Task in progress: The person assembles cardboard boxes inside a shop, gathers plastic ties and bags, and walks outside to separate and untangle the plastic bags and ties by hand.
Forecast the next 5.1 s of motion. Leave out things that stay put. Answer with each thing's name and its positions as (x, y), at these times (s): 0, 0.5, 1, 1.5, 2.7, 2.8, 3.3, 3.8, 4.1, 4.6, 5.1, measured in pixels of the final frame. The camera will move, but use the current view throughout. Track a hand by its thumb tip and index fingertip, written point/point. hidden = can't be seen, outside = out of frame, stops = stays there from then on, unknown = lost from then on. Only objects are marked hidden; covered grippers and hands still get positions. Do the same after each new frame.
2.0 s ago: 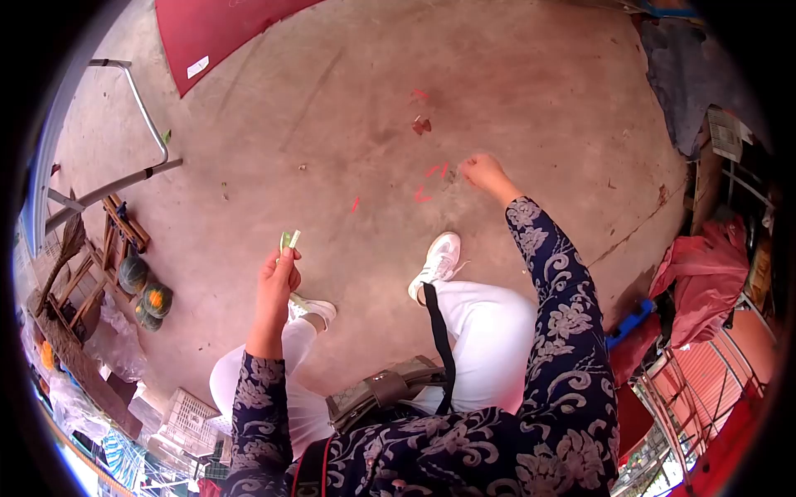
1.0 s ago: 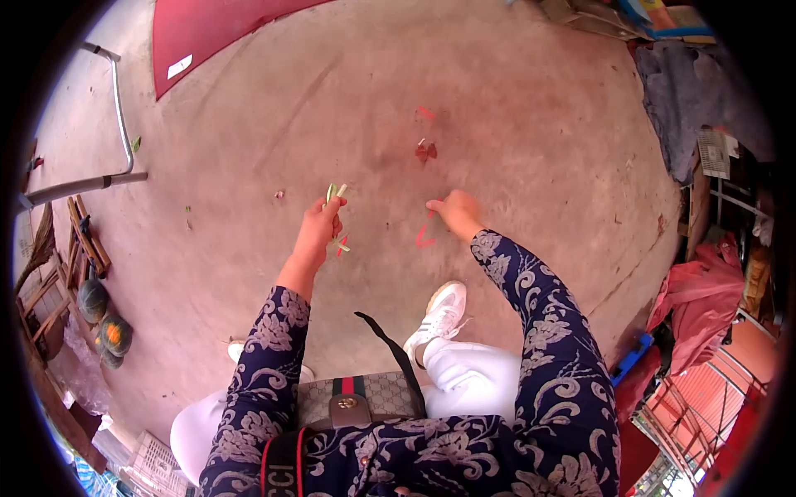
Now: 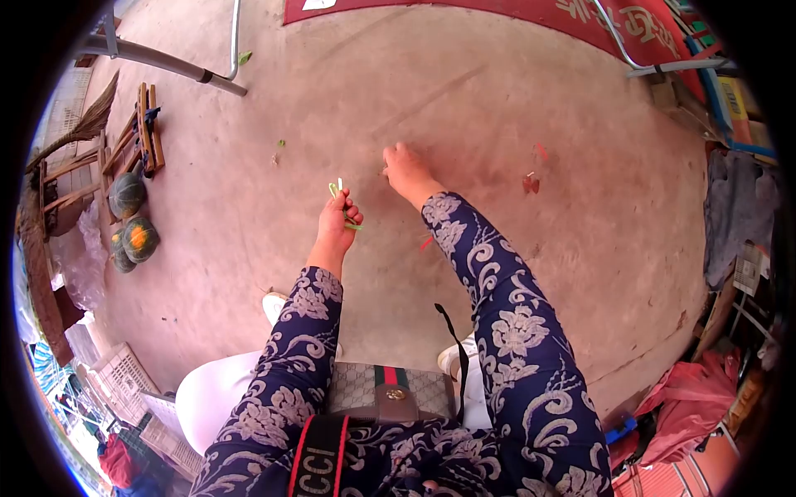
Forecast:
bunch of green vegetable stalk scraps: (340, 196) (371, 200) (407, 193) (406, 193) (344, 196) (308, 193) (261, 158) (331, 130) (368, 121) (385, 41) (616, 228)
dark red-brown scrap: (531, 183) (531, 183) (531, 183) (532, 179) hidden hidden hidden hidden (331, 165) stops
left hand: (340, 189)/(347, 190) (374, 194)/(381, 198) (408, 187)/(414, 191) (407, 185)/(412, 189) (347, 183)/(350, 192) (317, 179)/(319, 187) (268, 153)/(257, 160) (338, 129)/(345, 136) (369, 116)/(386, 123) (387, 32)/(393, 41) (629, 235)/(609, 251)
right hand: (387, 165)/(390, 161) (433, 252)/(433, 245) (477, 174)/(480, 171) (530, 178)/(534, 177) (504, 264)/(503, 259) (503, 264)/(501, 259) (326, 183)/(329, 175) (353, 145)/(358, 144) (375, 139)/(380, 134) (592, 281)/(591, 240) (632, 249)/(583, 232)

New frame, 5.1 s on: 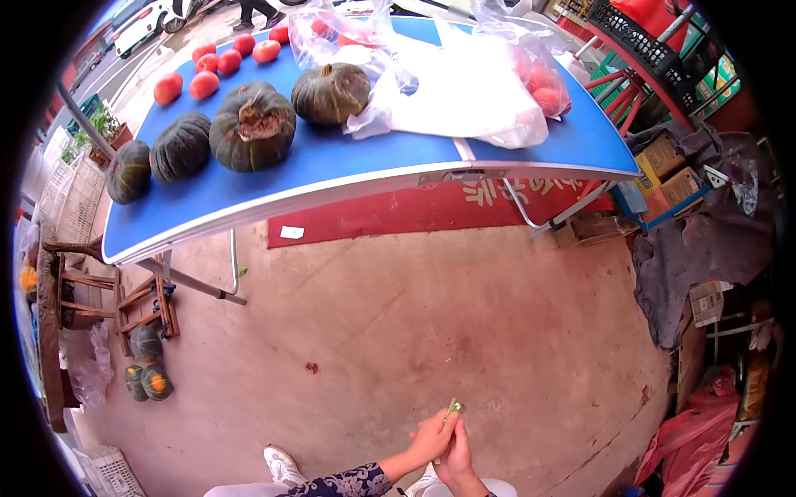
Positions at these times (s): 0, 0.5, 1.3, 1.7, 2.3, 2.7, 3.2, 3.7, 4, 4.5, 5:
bunch of green vegetable stalk scraps: (453, 410) outside hidden hidden hidden hidden hidden hidden hidden hidden hidden
left hand: (457, 413)/(454, 420) outside unknown
right hand: (461, 419)/(433, 416) outside unknown

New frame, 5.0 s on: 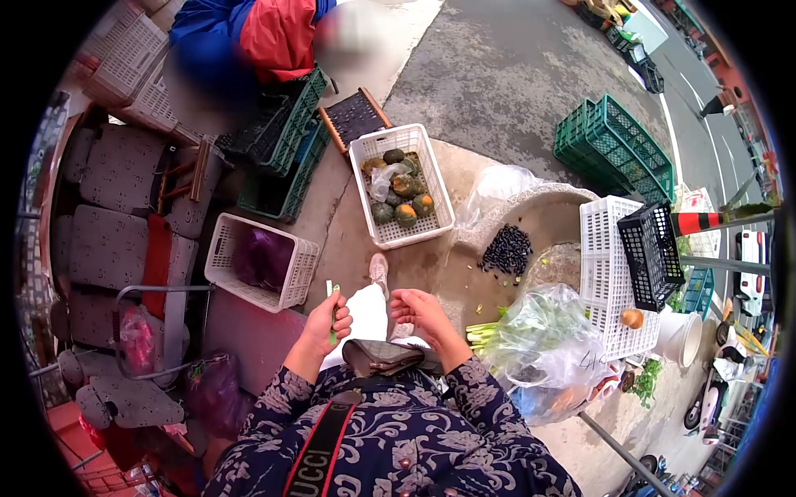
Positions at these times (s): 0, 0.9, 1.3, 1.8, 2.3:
bunch of green vegetable stalk scraps: (333, 298) (240, 168) (334, 120) (454, 49) (452, 33)
left hand: (336, 290)/(338, 305) (243, 163)/(244, 170) (339, 116)/(337, 124) (457, 49)/(457, 52) (454, 33)/(456, 35)
right hand: (404, 292)/(393, 294) (336, 155)/(333, 164) (427, 138)/(418, 144) (534, 122)/(527, 123) (522, 83)/(515, 83)

